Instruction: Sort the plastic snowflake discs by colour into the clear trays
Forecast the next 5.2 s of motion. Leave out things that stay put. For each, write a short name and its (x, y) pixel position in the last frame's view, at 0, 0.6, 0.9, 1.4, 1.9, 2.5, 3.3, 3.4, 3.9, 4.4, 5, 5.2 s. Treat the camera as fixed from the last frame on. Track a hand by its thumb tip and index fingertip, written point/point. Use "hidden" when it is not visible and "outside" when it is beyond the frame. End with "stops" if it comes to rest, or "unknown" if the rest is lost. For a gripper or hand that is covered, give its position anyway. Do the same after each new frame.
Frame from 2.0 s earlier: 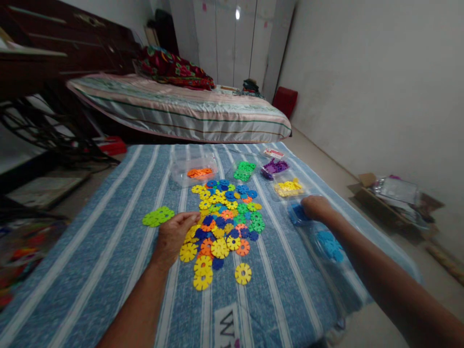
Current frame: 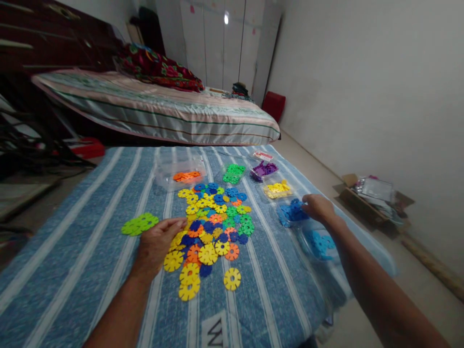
right hand: (304, 206)/(303, 205) (303, 207)/(302, 204) (304, 205)/(298, 199) (302, 208)/(298, 204) (302, 214)/(299, 212) (310, 212)/(308, 215) (287, 209)/(284, 214) (266, 224)/(264, 229) (244, 213)/(241, 217) (252, 211)/(251, 214) stops

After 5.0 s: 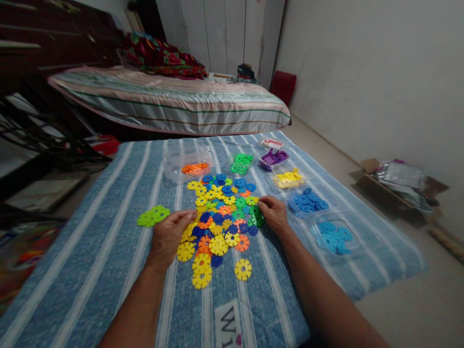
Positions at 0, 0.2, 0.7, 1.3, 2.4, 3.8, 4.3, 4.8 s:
yellow snowflake disc: (253, 200) (253, 200) (252, 202) (250, 202) (253, 203) (267, 189) hidden hidden
right hand: (259, 203)/(257, 205) (259, 203)/(257, 205) (258, 205)/(256, 207) (249, 212)/(247, 212) (258, 207)/(256, 204) (270, 188)/(268, 194) (242, 226)/(241, 227) (231, 250)/(233, 241)

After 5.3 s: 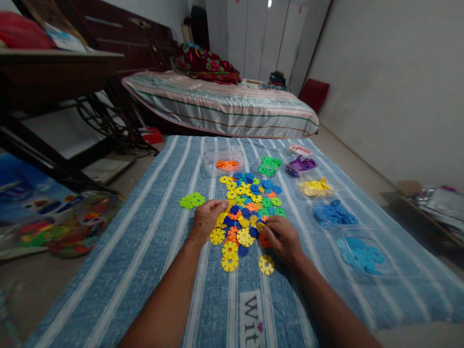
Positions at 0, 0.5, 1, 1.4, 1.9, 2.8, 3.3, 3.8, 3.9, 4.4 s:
yellow snowflake disc: (261, 227) (314, 177) hidden hidden hidden hidden hidden hidden hidden hidden
right hand: (266, 228)/(262, 233) (312, 177)/(310, 180) (267, 219)/(265, 221) (256, 233)/(258, 231) (256, 235)/(257, 231) (245, 245)/(245, 238) (252, 239)/(248, 240) (253, 238)/(248, 241) (253, 240)/(247, 241) (255, 243)/(247, 244)

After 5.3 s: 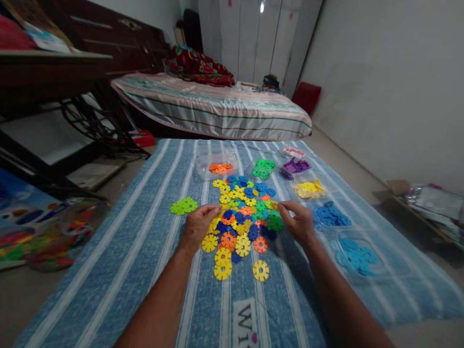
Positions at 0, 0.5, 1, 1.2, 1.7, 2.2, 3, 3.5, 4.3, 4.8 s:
yellow snowflake disc: (276, 206) (300, 192) hidden hidden hidden hidden hidden hidden hidden hidden
yellow snowflake disc: (243, 246) (243, 246) (243, 246) (243, 246) (243, 244) (244, 240) (267, 218) (267, 216) hidden hidden
right hand: (281, 207)/(277, 210) (298, 191)/(295, 192) (254, 231)/(252, 228) (242, 251)/(243, 238) (240, 254)/(242, 240) (248, 239)/(249, 243) (266, 217)/(264, 220) (268, 215)/(266, 218) (296, 183)/(291, 188) (275, 199)/(273, 201)

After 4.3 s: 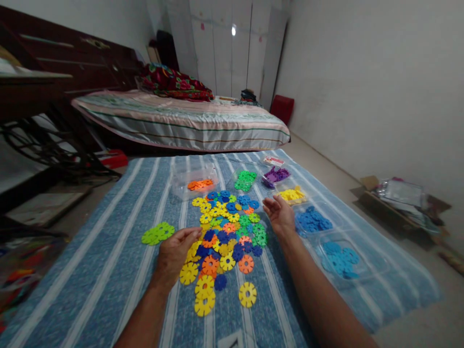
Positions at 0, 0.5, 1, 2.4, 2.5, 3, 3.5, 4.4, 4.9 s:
yellow snowflake disc: (226, 249) (226, 249) (226, 249) (224, 251) (224, 251) (237, 232) (244, 222) (255, 214) hidden
right hand: (277, 195)/(274, 199) (259, 213)/(258, 215) (258, 216)/(257, 217) (222, 260)/(223, 254) (223, 257)/(224, 256) (240, 230)/(240, 238) (245, 223)/(246, 229) (257, 213)/(257, 218) (254, 219)/(255, 222)

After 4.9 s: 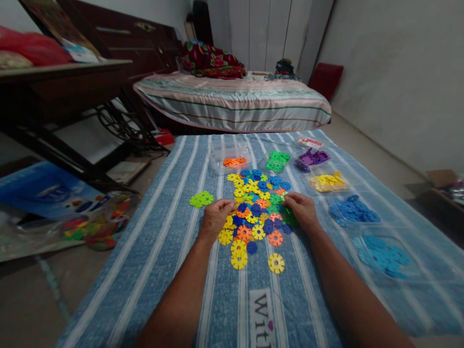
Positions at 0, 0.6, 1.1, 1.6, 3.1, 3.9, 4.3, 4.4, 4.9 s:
yellow snowflake disc: (276, 263) (276, 263) (276, 263) (291, 202) hidden hidden hidden hidden hidden
yellow snowflake disc: (259, 232) (259, 232) (259, 232) (259, 232) (256, 233) (293, 186) hidden hidden hidden
right hand: (284, 196)/(283, 200) (274, 232)/(273, 234) (277, 271)/(274, 262) (297, 196)/(300, 207) (254, 238)/(256, 228) (299, 186)/(298, 192) (288, 190)/(288, 194) (281, 195)/(281, 199) (235, 240)/(234, 230)

